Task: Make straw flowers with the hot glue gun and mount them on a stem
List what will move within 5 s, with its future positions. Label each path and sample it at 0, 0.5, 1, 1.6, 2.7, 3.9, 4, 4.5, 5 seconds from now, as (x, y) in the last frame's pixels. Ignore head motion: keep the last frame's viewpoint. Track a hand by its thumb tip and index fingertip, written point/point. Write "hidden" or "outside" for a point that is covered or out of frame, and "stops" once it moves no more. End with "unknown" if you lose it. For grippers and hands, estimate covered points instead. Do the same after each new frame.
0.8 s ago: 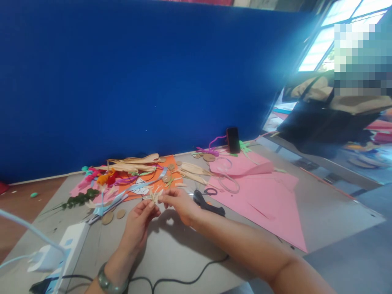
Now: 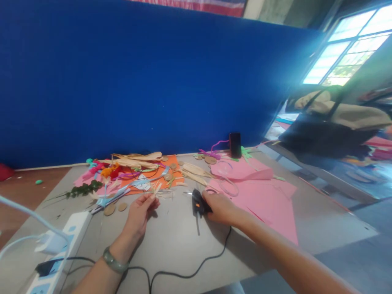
black hot glue gun: (200, 203) (178, 191) (169, 190) (166, 191) (163, 192) (164, 192) (164, 191) (165, 191) (168, 190)
right hand: (211, 212)/(205, 203) (181, 201)/(184, 205) (173, 197)/(173, 200) (172, 197)/(171, 200) (170, 197)/(169, 198) (171, 197)/(166, 193) (171, 197)/(166, 192) (171, 198)/(167, 193) (173, 196)/(171, 195)

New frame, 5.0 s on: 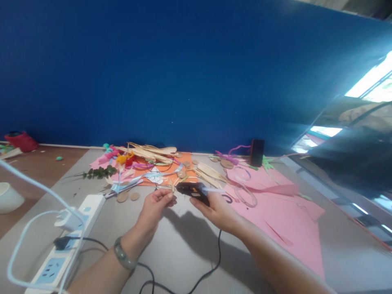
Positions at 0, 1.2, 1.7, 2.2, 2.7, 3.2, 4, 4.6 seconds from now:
pale straw flower: (173, 189) (179, 193) stops
black hot glue gun: (193, 191) (229, 221) stops
left hand: (174, 193)/(173, 193) (178, 197)/(176, 196) (177, 198)/(175, 197) (178, 198)/(175, 196) (178, 199)/(176, 196) (177, 199)/(175, 197) (178, 200)/(176, 201) (179, 203)/(176, 203)
right hand: (193, 197)/(189, 195) (184, 194)/(183, 199) (180, 194)/(181, 199) (180, 195)/(181, 201) (180, 195)/(183, 202) (181, 197)/(182, 199) (182, 201)/(181, 201) (180, 198)/(182, 203)

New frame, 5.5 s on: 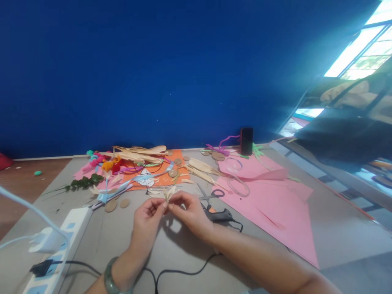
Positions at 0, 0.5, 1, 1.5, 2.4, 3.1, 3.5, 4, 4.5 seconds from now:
left hand: (167, 204)/(165, 202) (168, 204)/(165, 202) (167, 200)/(163, 199) (171, 201)/(165, 198) (174, 200)/(164, 195) (168, 198)/(165, 195) (168, 200)/(163, 200) (167, 201)/(162, 203) (170, 204)/(165, 205)

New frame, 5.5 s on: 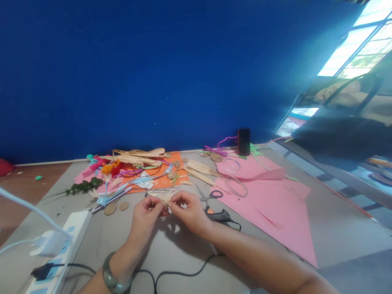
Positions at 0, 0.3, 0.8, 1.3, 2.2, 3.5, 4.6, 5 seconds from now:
left hand: (166, 202)/(162, 204) (166, 201)/(163, 204) (168, 203)/(162, 205) (165, 201)/(161, 203) (165, 201)/(158, 197) (165, 202)/(157, 199) (167, 204)/(161, 195) (167, 205)/(161, 195)

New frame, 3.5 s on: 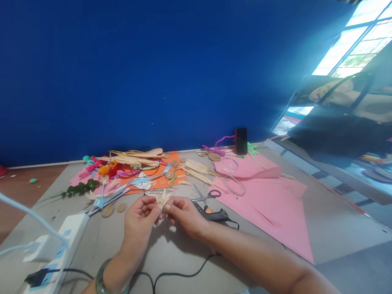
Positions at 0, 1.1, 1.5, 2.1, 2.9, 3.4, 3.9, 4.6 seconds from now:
left hand: (163, 203)/(154, 200) (164, 205)/(159, 195) (165, 206)/(158, 196) (164, 206)/(157, 196) (166, 213)/(166, 211) (165, 213)/(160, 215) (160, 209)/(157, 208) (159, 206)/(158, 203)
right hand: (164, 206)/(166, 214) (169, 201)/(170, 209) (169, 204)/(172, 209) (168, 204)/(169, 210) (169, 208)/(169, 215) (167, 208)/(168, 216) (172, 198)/(162, 216) (168, 206)/(169, 212)

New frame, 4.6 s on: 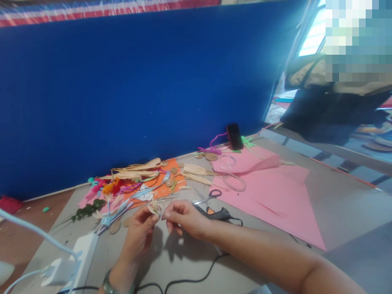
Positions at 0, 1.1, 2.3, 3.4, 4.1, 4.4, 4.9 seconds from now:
left hand: (157, 215)/(157, 212) (159, 211)/(157, 210) (159, 209)/(158, 209) (161, 211)/(158, 209) (167, 214)/(165, 212) (163, 213)/(159, 213) (161, 212)/(159, 213)
right hand: (164, 213)/(167, 219) (164, 211)/(169, 217) (163, 210)/(167, 218) (163, 210)/(166, 219) (163, 207)/(168, 206) (164, 213)/(168, 215) (162, 217)/(167, 222)

